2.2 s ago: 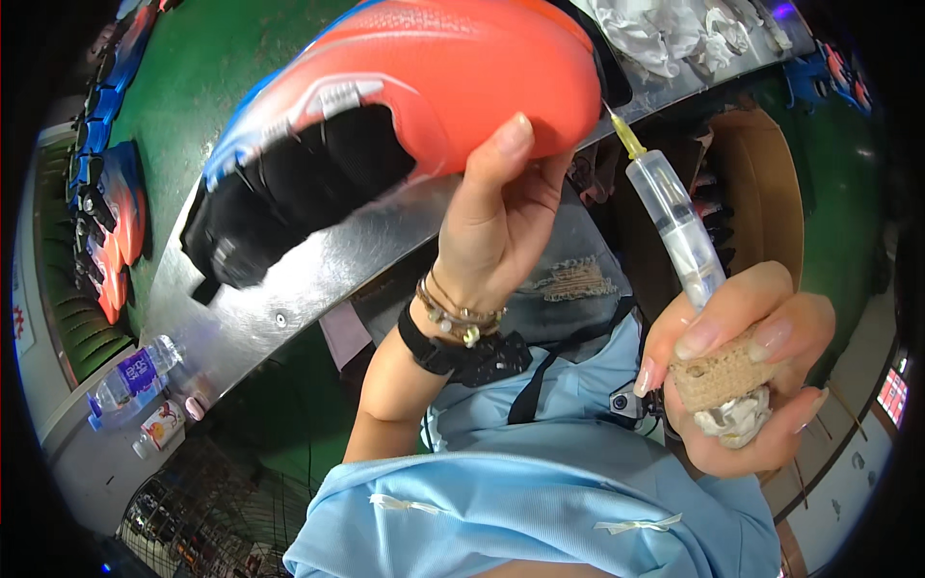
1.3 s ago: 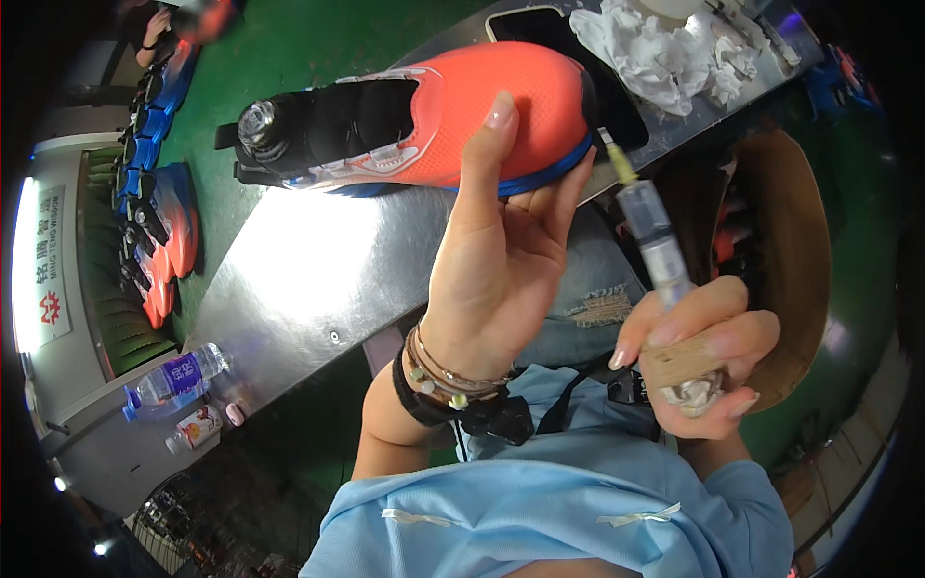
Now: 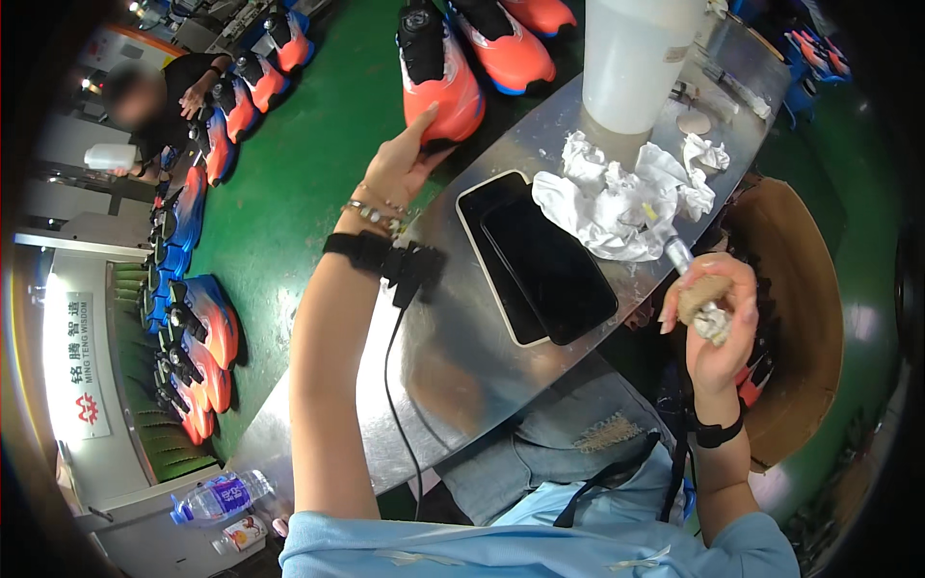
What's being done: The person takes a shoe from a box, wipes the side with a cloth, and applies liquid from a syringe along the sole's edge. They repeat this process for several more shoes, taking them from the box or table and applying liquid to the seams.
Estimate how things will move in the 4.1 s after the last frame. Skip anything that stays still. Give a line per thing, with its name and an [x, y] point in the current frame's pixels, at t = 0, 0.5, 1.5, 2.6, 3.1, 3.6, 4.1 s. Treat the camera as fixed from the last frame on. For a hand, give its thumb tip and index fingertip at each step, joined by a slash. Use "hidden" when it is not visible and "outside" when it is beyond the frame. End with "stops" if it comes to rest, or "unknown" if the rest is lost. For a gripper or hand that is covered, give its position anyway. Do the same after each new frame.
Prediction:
syringe with yellow needle and padded plunger: [679, 256] [656, 262] outside [455, 450] [476, 450] [449, 438] [431, 405]
coral and blue sneaker: [438, 75] [378, 454] [291, 565] [287, 468] [326, 425] [337, 403] [363, 403]
left hand: [433, 107]/[434, 114] [362, 550]/[377, 524] [367, 577]/[244, 453] [204, 485]/[160, 404] [176, 405]/[165, 342] [217, 387]/[228, 370] [307, 478]/[324, 468]
right hand: [756, 304]/[705, 268] [720, 297]/[673, 275] unknown

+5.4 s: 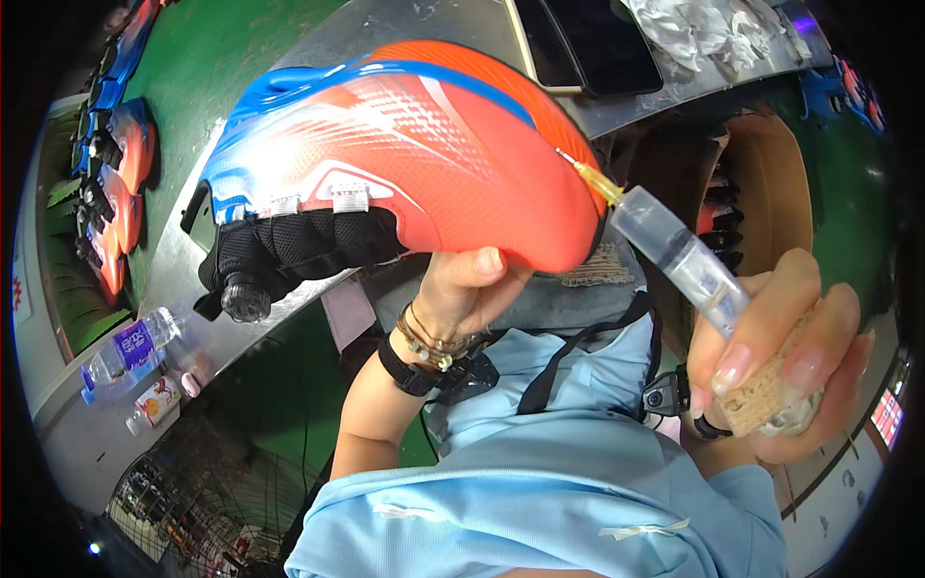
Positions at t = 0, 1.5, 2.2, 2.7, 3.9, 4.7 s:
syringe with yellow needle and padded plunger: [691, 264] [690, 199] [745, 53] [741, 54] [755, 53] [737, 73]
coral and blue sneaker: [397, 173] [379, 52] [137, 133] stops
left hand: [479, 262]/[512, 177] [458, 18]/[510, 41] [218, 3]/outside outside [171, 361]/[168, 331] unknown
right hand: [837, 325]/[771, 332] [772, 430]/[716, 359] [767, 113]/[752, 82] [798, 149]/[761, 92] [726, 101]/[764, 43] [766, 93]/[750, 54]

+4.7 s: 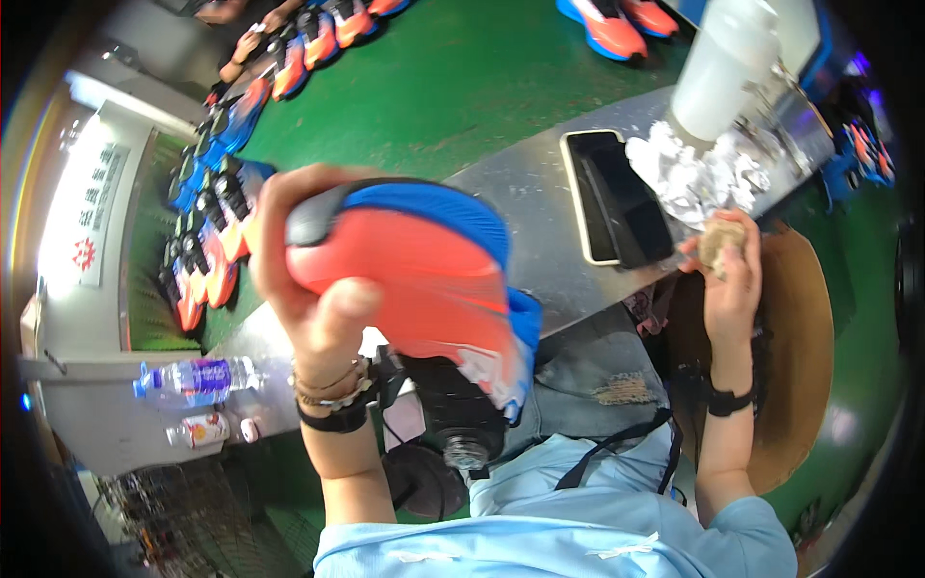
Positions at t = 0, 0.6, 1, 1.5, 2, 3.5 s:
syringe with yellow needle and padded plunger: [717, 231] [707, 321] [673, 305] [573, 299] [551, 333] [532, 332]
coral and blue sneaker: [426, 303] [445, 304] [439, 284] [407, 265] [391, 284] [452, 353]
left hand: [379, 287]/[329, 167] [512, 384]/[429, 154] [475, 365]/[392, 136] [326, 234]/[289, 133] [256, 157]/[248, 131] [468, 459]/[466, 418]
right hand: [736, 241]/[728, 211] [870, 367]/[831, 331] [839, 353]/[795, 329] [738, 325]/[661, 321] [682, 333]/[591, 345] [619, 303]/[556, 302]

